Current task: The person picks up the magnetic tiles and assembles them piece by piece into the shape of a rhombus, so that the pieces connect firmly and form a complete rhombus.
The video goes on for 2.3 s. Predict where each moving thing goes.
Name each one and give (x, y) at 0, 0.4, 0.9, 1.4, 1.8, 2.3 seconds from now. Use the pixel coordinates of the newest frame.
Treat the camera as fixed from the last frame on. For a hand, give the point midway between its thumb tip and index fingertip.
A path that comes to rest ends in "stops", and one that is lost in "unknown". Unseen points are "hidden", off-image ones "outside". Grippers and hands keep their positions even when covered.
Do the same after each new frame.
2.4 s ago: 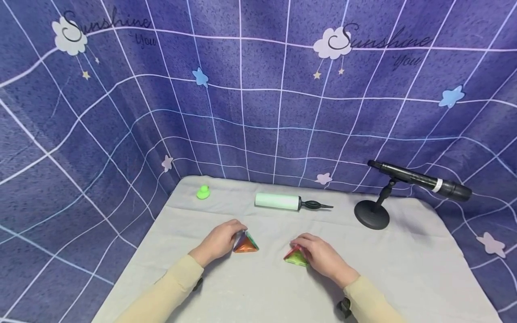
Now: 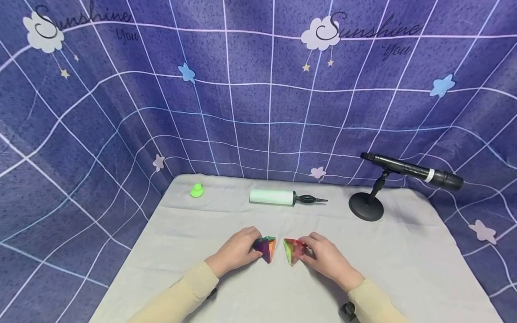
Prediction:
left hand: (256, 248) (259, 250) (267, 249) stops

